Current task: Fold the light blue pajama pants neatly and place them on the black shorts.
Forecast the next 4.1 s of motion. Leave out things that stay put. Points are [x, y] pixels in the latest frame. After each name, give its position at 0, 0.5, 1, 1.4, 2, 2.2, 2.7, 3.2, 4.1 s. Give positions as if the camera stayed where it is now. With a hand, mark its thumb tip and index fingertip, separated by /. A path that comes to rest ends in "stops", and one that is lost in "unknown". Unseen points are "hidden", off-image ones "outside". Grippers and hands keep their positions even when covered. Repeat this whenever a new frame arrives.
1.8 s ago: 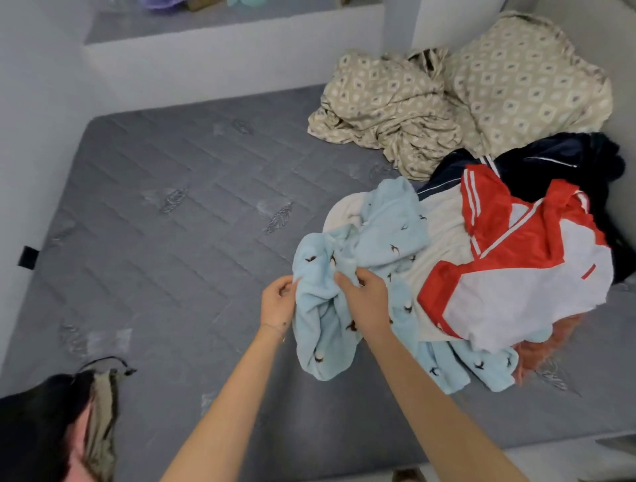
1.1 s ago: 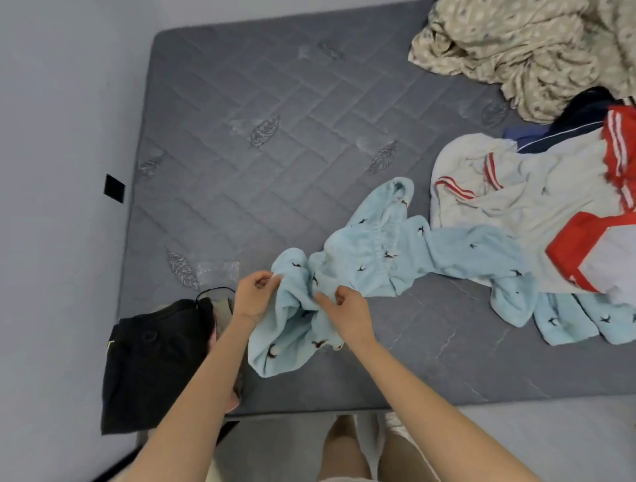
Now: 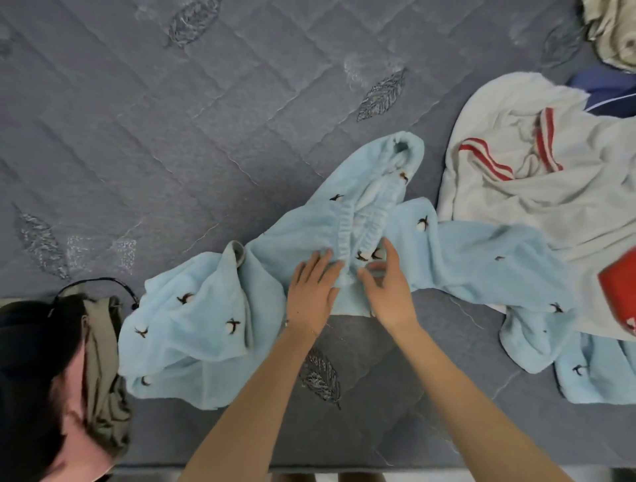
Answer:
light blue pajama pants: [343, 256] [280, 289] hidden hidden hidden hidden hidden hidden hidden
left hand: [333, 294]/[339, 265] [203, 242]/[217, 214] unknown
right hand: [362, 267]/[384, 236] [330, 255]/[341, 177] [310, 255]/[291, 272] unknown

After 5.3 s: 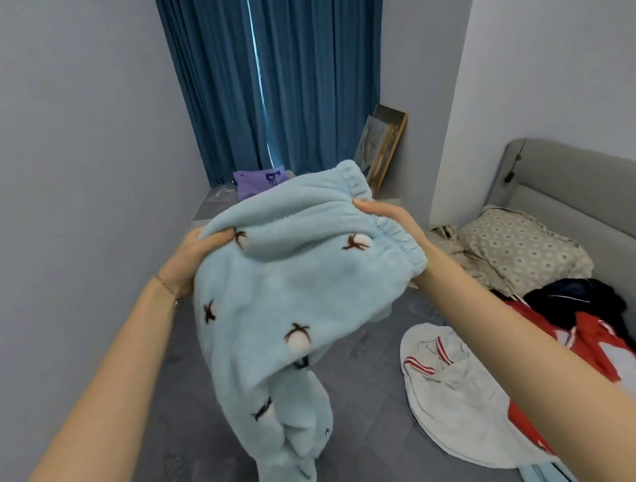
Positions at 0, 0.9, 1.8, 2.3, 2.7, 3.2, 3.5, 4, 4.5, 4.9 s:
light blue pajama pants: [283, 308] [474, 423] [437, 438] [408, 445] [408, 438] [411, 446] [394, 443] [387, 442] [376, 444] [376, 437]
left hand: [236, 236]/[245, 230] [480, 386]/[472, 386] [422, 420]/[419, 416] [427, 416]/[431, 434] [430, 400]/[432, 402] [379, 420]/[374, 417] [354, 429]/[345, 428] [290, 437]/[280, 427] [287, 453]/[277, 462] [298, 455]/[296, 463]
right hand: [354, 207]/[335, 207] [550, 395]/[549, 396] [483, 406]/[477, 387] [452, 423]/[448, 411] [443, 409]/[442, 397] [435, 393]/[434, 387] [393, 402]/[390, 385] [350, 428]/[352, 407] [325, 444]/[330, 444] [328, 436]/[331, 424]

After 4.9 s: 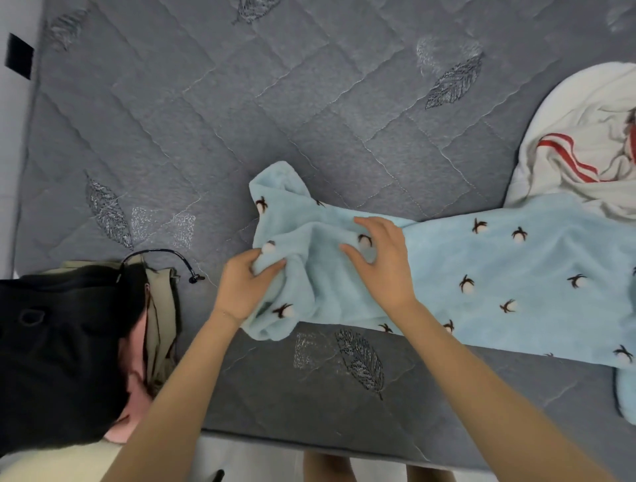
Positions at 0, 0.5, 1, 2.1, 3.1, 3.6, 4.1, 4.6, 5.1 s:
light blue pajama pants: [437, 278] [551, 295] [527, 288] [437, 249] [440, 259] [446, 262] [481, 277] [526, 289] [487, 281]
left hand: [282, 258]/[276, 273] [427, 240]/[436, 236] [297, 237]/[281, 216] [260, 197]/[243, 195] [219, 223]/[215, 232] [230, 240]/[208, 217] [401, 263]/[393, 228] [528, 291]/[516, 277] [358, 238]/[350, 221]
right hand: [343, 245]/[355, 224] [460, 268]/[467, 257] [501, 258]/[530, 238] [398, 190]/[398, 191] [396, 205]/[402, 216] [386, 215]/[397, 200] [450, 265]/[478, 225] [541, 270]/[532, 284] [423, 231]/[431, 200]

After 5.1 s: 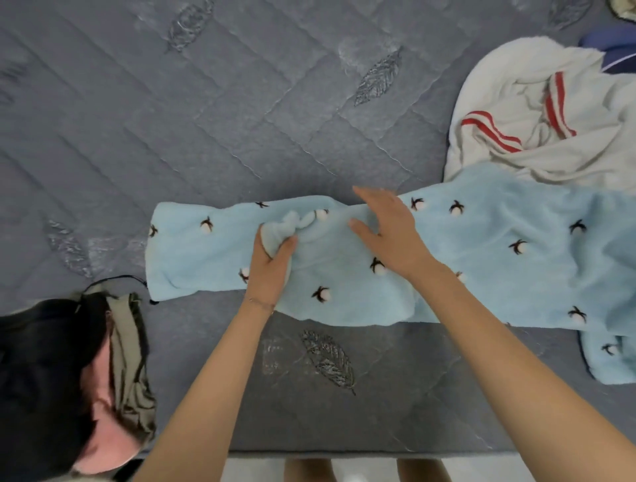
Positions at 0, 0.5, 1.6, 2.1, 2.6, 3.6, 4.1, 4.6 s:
light blue pajama pants: [417, 258] [368, 255] [375, 256] [380, 253] [394, 252] [401, 257] [416, 251] [416, 251]
left hand: [291, 236]/[285, 221] [145, 216]/[146, 213] [147, 244]/[156, 252] [105, 223]/[108, 239] [138, 221]/[130, 216] [190, 259]/[155, 237] [395, 253]/[376, 216] [579, 273]/[572, 231]
right hand: [351, 220]/[356, 190] [299, 224]/[318, 227] [304, 248]/[313, 230] [315, 203]/[320, 212] [316, 212]/[330, 184] [324, 267]/[337, 239] [472, 270]/[499, 235] outside

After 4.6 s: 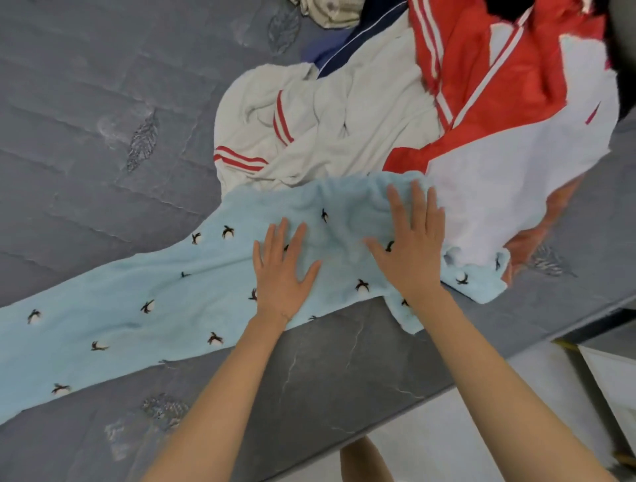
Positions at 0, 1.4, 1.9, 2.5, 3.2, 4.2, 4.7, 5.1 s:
light blue pajama pants: [234, 278] [135, 321] [59, 335] [78, 336] [68, 341] [115, 339] [106, 340] [105, 336]
left hand: [317, 260]/[301, 226] [47, 334]/[65, 311] outside outside [123, 370]/[109, 385] [216, 406]/[214, 408] [199, 410]/[198, 413] [204, 408]/[210, 409]
right hand: [368, 235]/[396, 187] [79, 291]/[116, 261] [20, 276]/[45, 261] [88, 298]/[103, 260] [122, 276]/[140, 266] [218, 281]/[211, 288] [204, 276]/[211, 285] [210, 257]/[194, 263]

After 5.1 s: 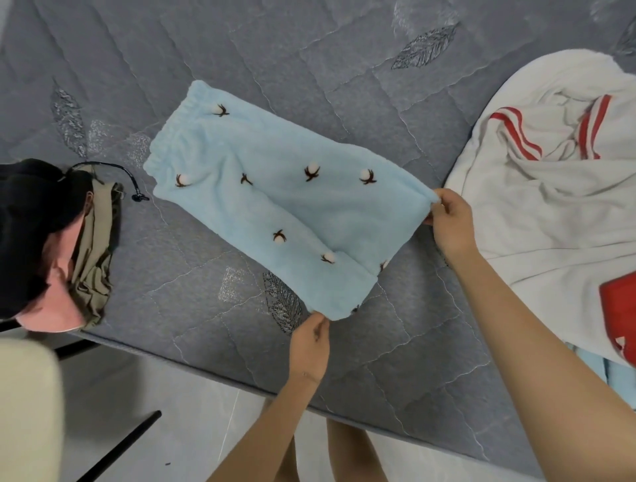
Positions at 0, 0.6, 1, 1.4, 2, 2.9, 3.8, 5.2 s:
light blue pajama pants: [290, 201] [296, 197] [298, 194] [288, 199] [190, 140] [197, 141] [180, 136] [197, 144]
left hand: [327, 322]/[334, 328] [330, 314]/[338, 313] [366, 305]/[365, 316] [355, 231]/[347, 189] [159, 135]/[198, 135] [177, 156]/[163, 113] [141, 182]/[148, 178] [117, 179]/[122, 189]
right hand: [433, 206]/[419, 201] [437, 182]/[424, 182] [415, 205]/[443, 188] [381, 238]/[397, 233] [183, 126]/[228, 91] [184, 150]/[220, 110] [215, 69]/[224, 85] [210, 68]/[234, 70]

